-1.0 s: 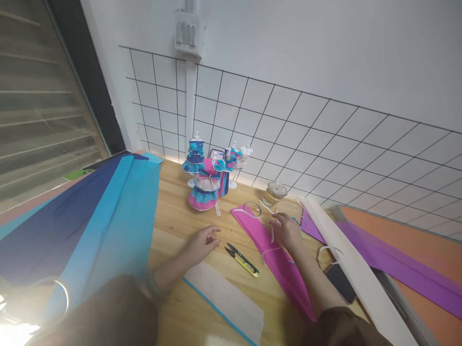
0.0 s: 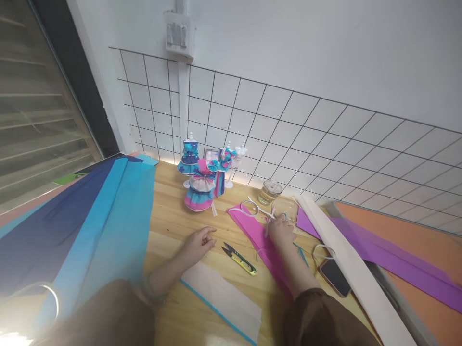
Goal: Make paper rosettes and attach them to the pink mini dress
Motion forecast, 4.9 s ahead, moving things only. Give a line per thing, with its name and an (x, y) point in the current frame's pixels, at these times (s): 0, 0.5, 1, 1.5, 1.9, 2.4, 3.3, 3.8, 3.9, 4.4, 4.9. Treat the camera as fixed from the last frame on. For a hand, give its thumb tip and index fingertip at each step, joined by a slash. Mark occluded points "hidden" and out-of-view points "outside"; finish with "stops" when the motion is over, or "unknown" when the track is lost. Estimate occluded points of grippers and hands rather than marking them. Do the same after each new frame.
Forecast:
bunch of thin paper scraps: (282, 229) (290, 239) (243, 261) (227, 250) (227, 240) (236, 253) (219, 237) (219, 241) (214, 240) (206, 245) (209, 249)
left hand: (215, 240)/(217, 232) (217, 239)/(218, 232) (252, 229)/(254, 217) (230, 210)/(237, 212) (225, 201)/(224, 207) (242, 246)/(236, 263) (227, 227)/(223, 244) (225, 231)/(221, 247) (220, 226)/(218, 241) (215, 226)/(220, 231) (218, 226)/(214, 242)

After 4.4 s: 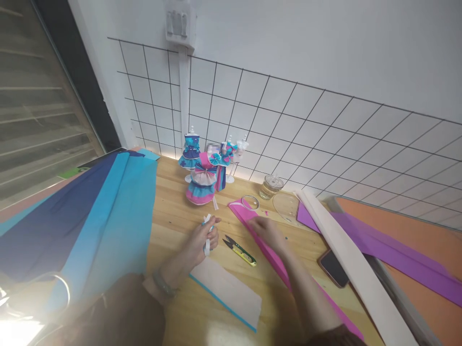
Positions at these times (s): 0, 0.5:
left hand: (216, 218)/(221, 224) (219, 219)/(216, 234)
right hand: (250, 222)/(249, 229) (267, 213)/(266, 217)

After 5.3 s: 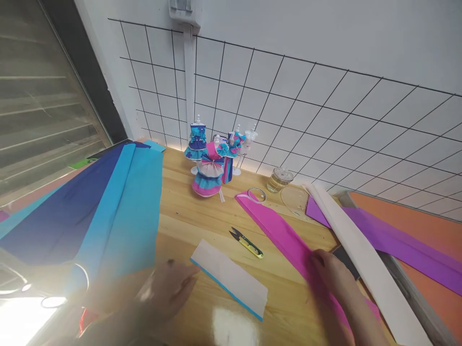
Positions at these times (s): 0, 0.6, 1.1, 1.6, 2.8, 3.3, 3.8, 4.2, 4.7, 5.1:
yellow and black thread snips: (247, 243) (247, 243) (245, 240) hidden (274, 248) stops
white and blue layered paper strip: (230, 279) (230, 279) (230, 279) (230, 279) (230, 279) (225, 281) (222, 287) (217, 292) (224, 296) (224, 296)
folded light blue crepe paper sheet: (130, 208) (130, 208) (130, 208) (130, 208) (130, 210) (133, 211) (136, 211) (135, 210) (161, 211) (183, 212)
right hand: (314, 257)/(311, 259) (252, 284)/(248, 288) (249, 245)/(247, 243) unknown

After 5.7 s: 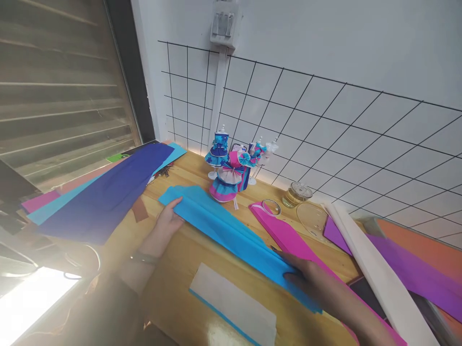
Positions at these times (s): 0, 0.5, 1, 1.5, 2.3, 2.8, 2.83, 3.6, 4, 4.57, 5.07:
white and blue layered paper strip: (232, 304) (232, 304) (232, 304) (232, 304) (235, 273) (226, 251) (223, 249) (213, 255) (227, 239) (227, 254) (224, 263)
folded light blue crepe paper sheet: (235, 240) (232, 252) (233, 251) (232, 250) (238, 248) (238, 248) (241, 249) (236, 241) (234, 231) (244, 262) (233, 271)
right hand: (289, 275)/(273, 255) (302, 281)/(298, 269) (298, 265)/(293, 260) (305, 272)/(303, 258) (264, 294)/(262, 300) (269, 302)/(265, 299) (272, 306)/(267, 304) (293, 296)/(279, 283) (301, 260)/(288, 250) (290, 324)/(276, 324) (293, 265)/(286, 258)

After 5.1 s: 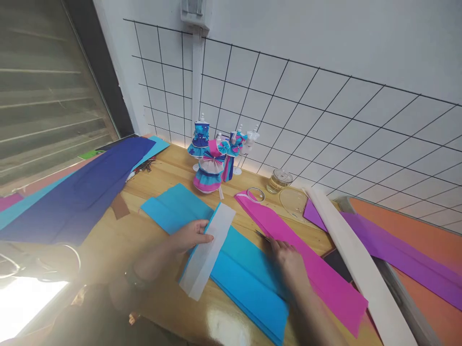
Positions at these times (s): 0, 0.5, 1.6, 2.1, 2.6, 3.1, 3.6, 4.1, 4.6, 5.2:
yellow and black thread snips: (269, 241) hidden (258, 245) (271, 244) (274, 240) (272, 236) (273, 236) (273, 242) (267, 243) (265, 242)
white and blue layered paper strip: (207, 250) (228, 254) (228, 262) (229, 268) (228, 273) (227, 270) (228, 256) (232, 267) (231, 273) (232, 275)
left hand: (217, 239)/(221, 231) (236, 243)/(240, 236) (245, 231)/(246, 227) (250, 232)/(249, 231) (257, 240)/(256, 238) (253, 235)/(253, 236) (250, 223)/(248, 224) (258, 234)/(258, 235) (262, 239)/(263, 242) (263, 241)/(264, 246)

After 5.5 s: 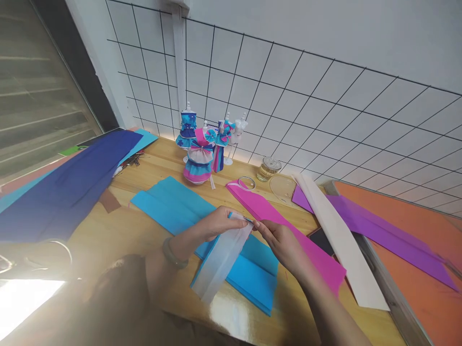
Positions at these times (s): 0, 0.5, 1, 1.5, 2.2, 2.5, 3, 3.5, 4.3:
yellow and black thread snips: (251, 223) (254, 222) (256, 223) (248, 227) (243, 233) (253, 223) (252, 222) (269, 235) (269, 235)
white and blue layered paper strip: (222, 257) (220, 258) (212, 263) stops
left hand: (249, 223)/(251, 229) (247, 223)/(251, 228) (240, 213)/(241, 208) (243, 222)/(240, 225) (218, 201)/(219, 207) (219, 203)/(219, 213) (229, 209)/(228, 216) (234, 216)/(237, 220) (227, 210)/(235, 218)
right hand: (257, 222)/(254, 236) (261, 221)/(254, 231) (256, 227)/(253, 220) (248, 232)/(247, 221) (245, 235)/(246, 225) (252, 226)/(253, 220) (245, 224)/(245, 215) (234, 225)/(232, 215) (238, 220)/(233, 222)

